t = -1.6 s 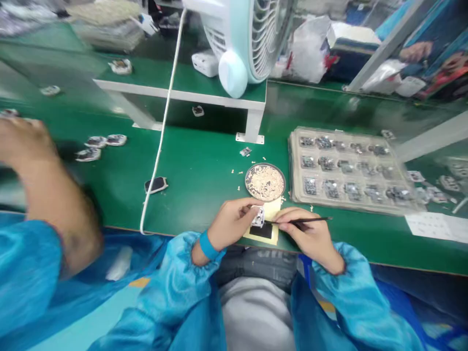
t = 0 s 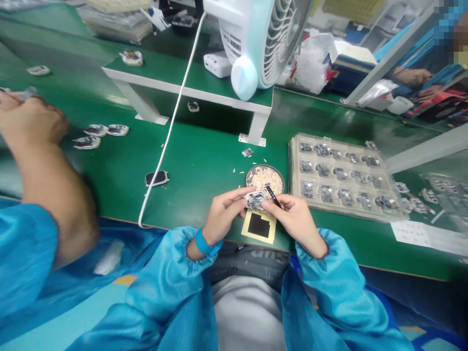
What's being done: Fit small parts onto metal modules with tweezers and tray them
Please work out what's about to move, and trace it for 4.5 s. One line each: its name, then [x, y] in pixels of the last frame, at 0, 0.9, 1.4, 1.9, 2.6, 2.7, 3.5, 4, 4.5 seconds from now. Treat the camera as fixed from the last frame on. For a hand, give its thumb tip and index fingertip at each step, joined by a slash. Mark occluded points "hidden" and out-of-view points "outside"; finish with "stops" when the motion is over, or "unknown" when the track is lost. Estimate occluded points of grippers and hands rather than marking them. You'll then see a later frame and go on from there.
black tweezers: [273, 196] [277, 194] [277, 194] [276, 194] [275, 195] [274, 194] [274, 198] [268, 206] [262, 194]
small circuit board: [258, 200] [256, 200] [258, 199] [258, 202] [258, 204] [258, 205] [257, 203] [253, 204] [249, 196]
left hand: [250, 199]/[255, 188] [259, 207]/[257, 188] [259, 207]/[257, 188] [261, 208]/[260, 194] [256, 204]/[262, 195] [257, 205]/[261, 196] [258, 207]/[261, 198] [253, 207]/[260, 198] [251, 200]/[253, 192]
right hand: [261, 203]/[265, 211] [262, 200]/[268, 207] [262, 201]/[267, 194] [262, 205]/[264, 196] [260, 207]/[263, 197] [259, 207]/[261, 198] [259, 207]/[263, 201] [261, 209]/[256, 203] [261, 197]/[260, 197]

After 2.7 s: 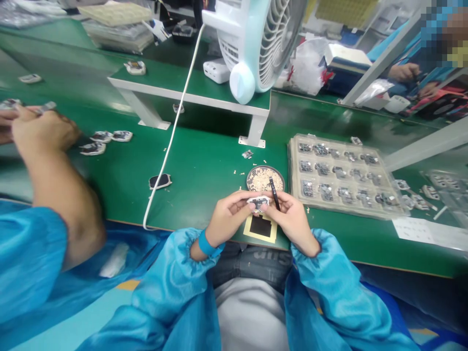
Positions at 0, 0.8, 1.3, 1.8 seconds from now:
black tweezers: [274, 194] [274, 198] [269, 205] [262, 194]
white plastic module housing: [259, 203] [257, 201] [252, 203] [248, 196]
small circuit board: [259, 205] [257, 203] [254, 204] [250, 197]
right hand: [260, 207]/[262, 198] [260, 207]/[264, 202] [262, 209]/[257, 203] [262, 197]/[261, 197]

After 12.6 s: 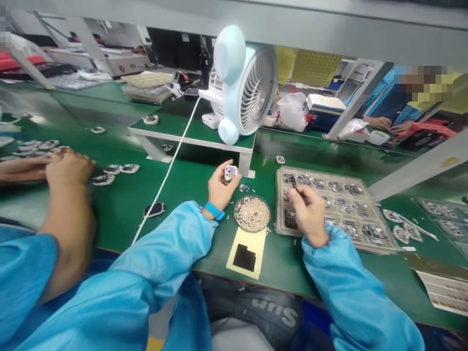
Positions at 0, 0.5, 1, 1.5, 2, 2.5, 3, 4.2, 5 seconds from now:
black tweezers: [294, 183] [289, 189] [287, 195] [288, 195] [291, 196] [289, 190] [293, 200] [264, 228] [264, 228]
white plastic module housing: [230, 173] [253, 195] [255, 197] [255, 197] [256, 199] [257, 197] [253, 193] [247, 218] [248, 220]
left hand: [241, 176]/[233, 161] [259, 203]/[259, 189] [262, 208]/[264, 191] [262, 207]/[264, 190] [263, 209]/[262, 192] [263, 209]/[259, 192] [260, 202]/[258, 187] [248, 216]/[260, 215] [253, 218]/[257, 216]
right hand: [291, 189]/[288, 195] [290, 187]/[289, 189] [284, 197]/[283, 194] [284, 196]/[284, 194] [284, 195]/[286, 195] [290, 185]/[290, 190] [287, 195]/[287, 202] [254, 237]/[254, 233] [254, 235]/[255, 234]

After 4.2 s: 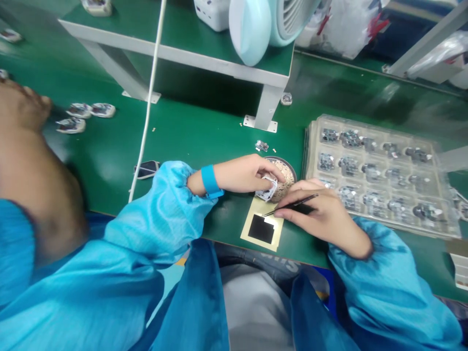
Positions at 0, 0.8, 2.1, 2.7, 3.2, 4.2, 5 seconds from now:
black tweezers: [292, 205] [293, 205] [314, 190] [317, 186] [337, 163] [365, 132] [342, 152]
white plastic module housing: [267, 187] [268, 189] [269, 189] [269, 189] [276, 173] [277, 173] [283, 185]
small circuit board: hidden hidden hidden [331, 134] [331, 134] [331, 134] [303, 160]
left hand: [269, 186]/[285, 184] [275, 189]/[279, 185] [269, 188]/[278, 184] [272, 186]/[281, 184] [279, 163]/[284, 161] [299, 172]/[287, 171] [300, 180]/[292, 178]
right hand: [277, 214]/[278, 209] [279, 213]/[280, 211] [296, 190]/[298, 189] [298, 189]/[302, 187] unknown

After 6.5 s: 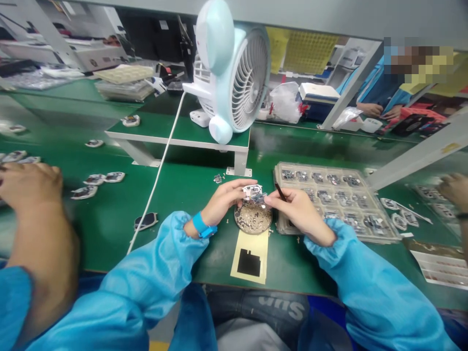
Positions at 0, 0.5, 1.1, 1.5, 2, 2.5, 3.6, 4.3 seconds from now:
black tweezers: [280, 192] [278, 191] [281, 193] [280, 194] [279, 194] [280, 197] [278, 198] [269, 203]
left hand: [248, 195]/[256, 183] [258, 204]/[261, 184] [261, 205]/[261, 185] [261, 205]/[261, 184] [261, 203]/[261, 184] [262, 202]/[263, 189] [257, 203]/[263, 197] [255, 203]/[262, 197]
right hand: [264, 199]/[266, 202] [264, 198]/[265, 201] [262, 201]/[267, 189] [263, 200]/[266, 189] [263, 199]/[267, 190] [261, 202]/[264, 199] [271, 198]/[268, 195] [265, 206]/[261, 202]

